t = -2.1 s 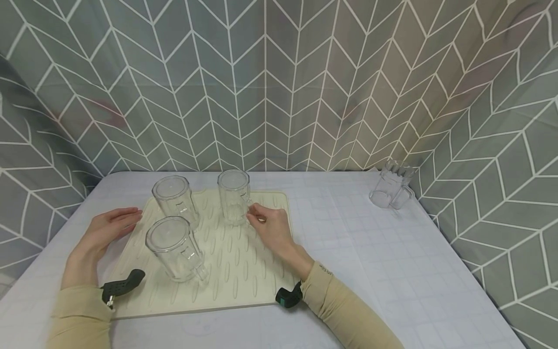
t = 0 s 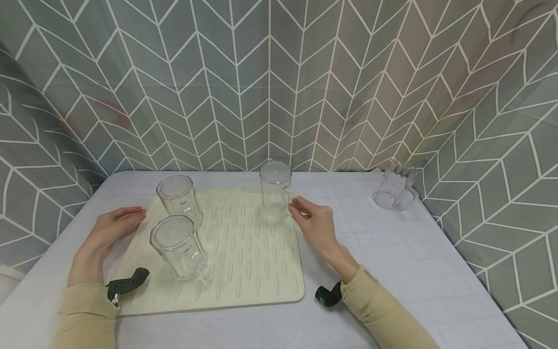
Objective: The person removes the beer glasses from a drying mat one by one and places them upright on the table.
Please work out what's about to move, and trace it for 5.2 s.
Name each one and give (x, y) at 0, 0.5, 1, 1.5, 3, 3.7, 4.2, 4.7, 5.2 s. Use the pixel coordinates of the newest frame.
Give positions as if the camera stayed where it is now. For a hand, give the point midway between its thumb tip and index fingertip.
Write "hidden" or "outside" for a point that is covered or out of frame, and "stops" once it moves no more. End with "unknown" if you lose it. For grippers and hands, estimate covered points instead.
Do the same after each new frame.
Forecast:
clear glass beer mug: (276, 191) (292, 192) (309, 192) (310, 192) (306, 187) (304, 186) (302, 189) (296, 194) (286, 201)
left hand: (137, 212) (137, 212) (137, 212) (138, 212) (160, 169) (222, 188) (252, 198) (266, 203) (270, 205)
right hand: (288, 206) (305, 207) (321, 208) (323, 209) (322, 210) (320, 210) (319, 213) (316, 217) (306, 225)

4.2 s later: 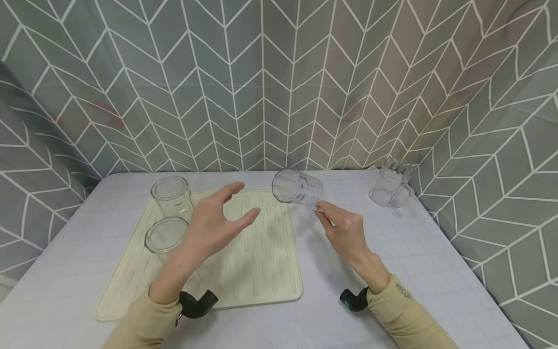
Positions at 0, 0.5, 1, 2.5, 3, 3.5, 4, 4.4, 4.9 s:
clear glass beer mug: (297, 188) (291, 193) (282, 201) (276, 202) (275, 200) (275, 199) (276, 200) (279, 200) (281, 199)
left hand: (247, 198) (262, 203) (266, 204) (264, 206) (263, 205) (262, 205) (264, 206) stops
right hand: (315, 211) (312, 216) (303, 224) (302, 217) (307, 214) stops

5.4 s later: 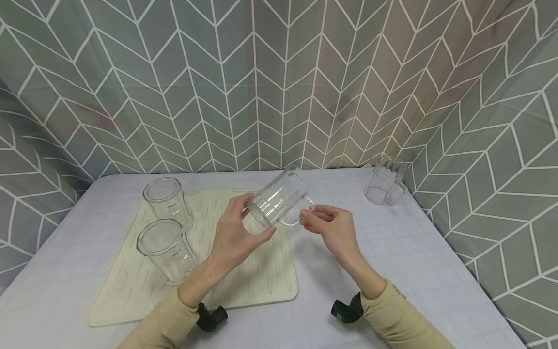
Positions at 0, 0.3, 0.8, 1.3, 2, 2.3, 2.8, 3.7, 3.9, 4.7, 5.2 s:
clear glass beer mug: (277, 198) (279, 198) (280, 198) (280, 198) (281, 197) (280, 197) (280, 197) (288, 195) (291, 194) (300, 191) (305, 189)
left hand: (263, 214) (265, 215) (267, 217) (267, 217) (266, 215) (265, 213) (261, 210) (230, 196) (213, 189) (144, 170) (115, 170)
right hand: (303, 212) (305, 211) (307, 209) (308, 207) (305, 211) (304, 212) (305, 212) (312, 207) (314, 205) (324, 200) (327, 198)

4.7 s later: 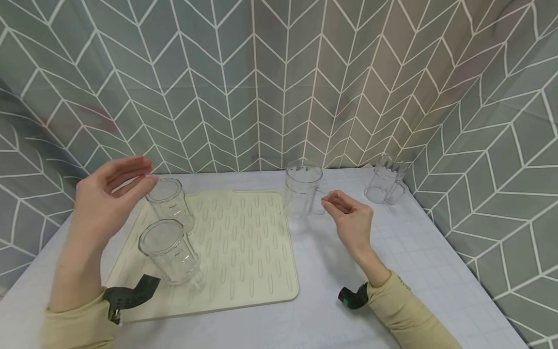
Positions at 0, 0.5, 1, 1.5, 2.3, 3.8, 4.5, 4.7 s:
clear glass beer mug: (301, 191) (306, 189) (311, 189) (318, 189) (331, 187) hidden (357, 184) (358, 184)
left hand: (145, 171) (117, 171) (112, 188) (116, 204) (120, 212) (125, 214) stops
right hand: (324, 200) (328, 198) (333, 197) (339, 194) (352, 192) unknown

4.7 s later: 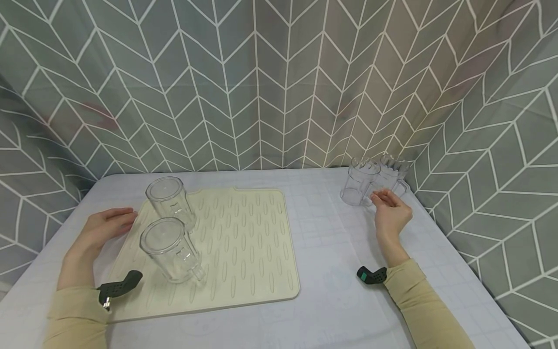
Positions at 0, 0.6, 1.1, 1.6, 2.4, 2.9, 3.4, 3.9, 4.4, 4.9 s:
right hand: (377, 192) (377, 192) (376, 193) (375, 192) (375, 192) (378, 187) (375, 180) (345, 184) (312, 196) (282, 213)

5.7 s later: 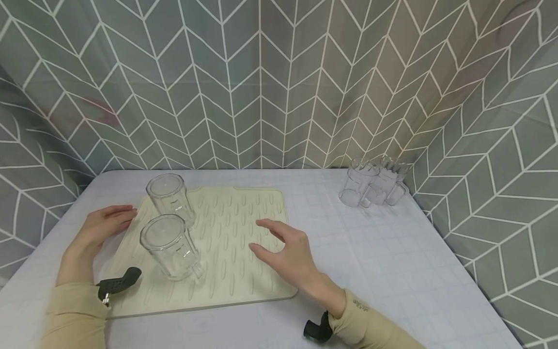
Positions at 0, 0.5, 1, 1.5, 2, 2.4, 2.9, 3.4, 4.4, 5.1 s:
right hand: (251, 236) (236, 247) (216, 256) (198, 261) (187, 262) (182, 265) (182, 269) (183, 269) (182, 274) (189, 271)

